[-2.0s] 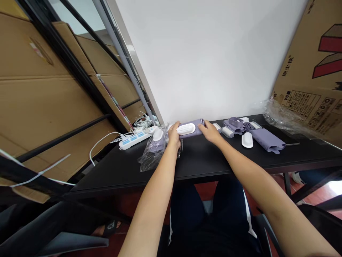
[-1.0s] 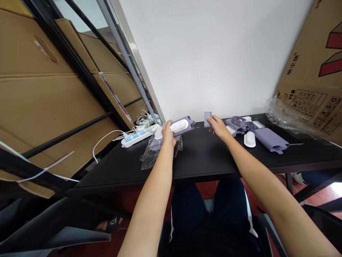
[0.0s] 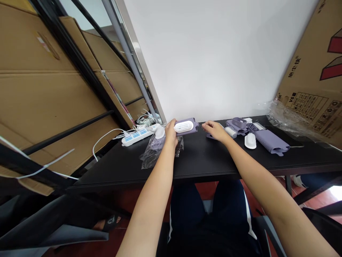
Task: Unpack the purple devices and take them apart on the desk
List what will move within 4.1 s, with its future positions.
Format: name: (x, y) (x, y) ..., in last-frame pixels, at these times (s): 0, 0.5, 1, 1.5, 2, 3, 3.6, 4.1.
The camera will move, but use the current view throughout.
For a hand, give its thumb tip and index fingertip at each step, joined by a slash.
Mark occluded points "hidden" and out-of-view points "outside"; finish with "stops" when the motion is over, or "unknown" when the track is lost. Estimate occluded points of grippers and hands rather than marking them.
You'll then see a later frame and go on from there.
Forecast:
purple device housing: (186, 127) (189, 128) (200, 126) (216, 120) (196, 146) stops
metal coil spring: hidden hidden hidden (185, 117) (191, 115) (210, 129) (213, 122) (216, 120)
purple slotted insert: hidden hidden hidden (175, 126) (179, 125) (193, 128) (186, 126) (190, 127)
white oval mount: (184, 126) (187, 128) (199, 122) (217, 116) (194, 142) stops
left hand: (176, 117)/(176, 122) (179, 117)/(180, 122) (190, 121)/(191, 121) (170, 119)/(170, 118) (174, 119)/(177, 117) (193, 119)/(197, 125) (185, 118)/(191, 122) (190, 124)/(192, 120)
right hand: (202, 125)/(203, 129) (202, 125)/(203, 129) (209, 120)/(209, 123) (226, 110)/(226, 115) (198, 130)/(199, 135) (196, 128)/(194, 128) (202, 124)/(201, 126) (218, 128)/(219, 127)

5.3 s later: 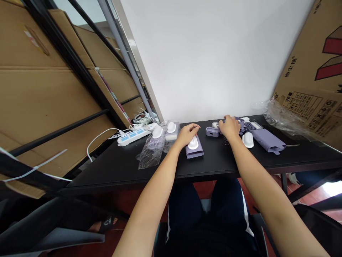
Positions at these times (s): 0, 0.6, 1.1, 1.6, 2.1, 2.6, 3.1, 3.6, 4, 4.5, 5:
purple device housing: (194, 147) (198, 142) (204, 130) (205, 132) (197, 128) (196, 128) (195, 128) (194, 128) (194, 127) (193, 129) (194, 131)
white oval mount: (193, 142) (196, 135) (198, 132) (199, 130) (201, 127) (201, 128) (198, 128) (200, 126) (200, 127) (198, 127) (199, 131)
left hand: (198, 128)/(200, 129) (188, 121)/(194, 123) (195, 121)/(196, 119) unknown
right hand: (222, 121)/(222, 119) (192, 142)/(190, 130) (205, 123)/(202, 125) (205, 120)/(204, 122) (195, 129)/(201, 118) (194, 131)/(200, 120) (191, 133)/(199, 118) (194, 129)/(198, 119) (195, 129)/(199, 119) (202, 134)/(198, 123) (203, 135)/(200, 126)

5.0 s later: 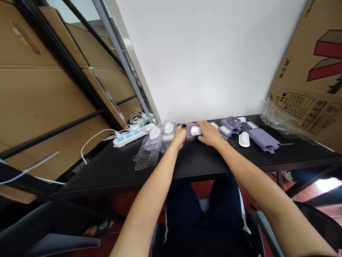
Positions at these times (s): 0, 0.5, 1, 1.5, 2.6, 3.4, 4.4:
purple device housing: (191, 131) (190, 131) (184, 127) (187, 128) (202, 123) (204, 121) (204, 121)
white oval mount: (196, 131) (195, 132) (205, 118) (221, 123) stops
purple device with white oval mount: (169, 131) (169, 131) (169, 131) (169, 131) (167, 131) (186, 131) (178, 126)
clear plastic bag: (167, 141) (167, 141) (167, 141) (167, 141) (166, 141) (190, 140) (183, 132)
left hand: (191, 125)/(193, 122) (189, 127)/(192, 123) (181, 125)/(183, 118) (185, 126)/(186, 119) (183, 129)/(187, 124) (178, 125)/(176, 123) (163, 114)/(163, 115)
right hand: (200, 135)/(197, 126) (195, 136)/(193, 127) (205, 124)/(207, 117) (221, 126)/(225, 123) (199, 126)/(197, 126) (186, 132)/(190, 124) (193, 124)/(192, 125)

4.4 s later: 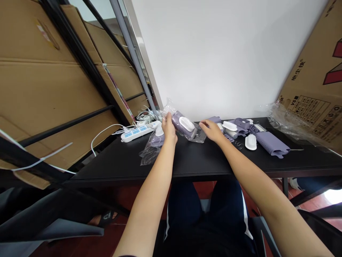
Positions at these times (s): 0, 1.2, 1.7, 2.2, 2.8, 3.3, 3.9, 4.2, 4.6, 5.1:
purple device with white oval mount: (185, 125) (210, 128) (197, 116) (190, 115) (183, 117) (183, 121) (175, 121) (181, 123) stops
clear plastic bag: (190, 131) (245, 105) (323, 53) (280, 116) stops
clear plastic cap: hidden hidden hidden (196, 127) (190, 126) (190, 134) (191, 136) (220, 119) (221, 120) (218, 123)
purple end cap: hidden (201, 133) (200, 105) (185, 104) (177, 107) (176, 111) (167, 115) (174, 115) stops
left hand: (170, 112)/(170, 114) (204, 142)/(203, 124) (200, 128)/(195, 121) (196, 121)/(192, 116) (180, 114)/(188, 116) unknown
right hand: (199, 124)/(198, 125) (250, 98)/(244, 97) (312, 60)/(302, 68) (278, 107)/(282, 110) (197, 116)/(198, 118) (186, 128)/(188, 129) (189, 130)/(191, 132) (214, 116)/(219, 110) (218, 120)/(221, 117) (198, 124)/(198, 125)

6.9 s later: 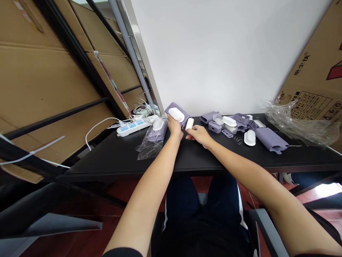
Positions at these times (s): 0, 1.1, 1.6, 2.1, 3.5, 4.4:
purple device with white oval mount: hidden (176, 120) (177, 120) (179, 119) (190, 117) (198, 117)
white roller: (190, 124) (219, 117) (218, 118) (217, 119) (219, 123) (219, 123)
right hand: (186, 131)/(188, 132) (221, 116)/(224, 117) (222, 118)/(223, 116) (222, 117)/(222, 117) (195, 128)/(194, 118) (199, 124)/(199, 113)

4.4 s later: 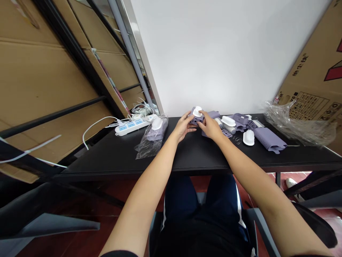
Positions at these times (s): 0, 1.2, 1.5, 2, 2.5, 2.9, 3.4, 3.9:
purple device with white oval mount: (197, 116) (191, 117) (190, 117) (190, 118) (189, 117) (189, 117) (181, 116) (181, 116)
purple end cap: hidden (204, 116) (204, 115) (204, 116) (203, 116) (204, 116) (205, 114) (215, 108)
left hand: (194, 115)/(192, 111) (176, 110)/(182, 110) (175, 109)/(182, 111) (175, 108)/(182, 111) (174, 109)/(181, 111) (174, 109)/(181, 111) (167, 110)/(175, 110) (168, 111)/(174, 112)
right hand: (198, 124)/(198, 113) (201, 115)/(204, 119) (200, 115)/(205, 119) (200, 116)/(207, 120) (200, 116)/(207, 120) (200, 115)/(206, 119) (203, 112)/(206, 118) (214, 104)/(213, 109)

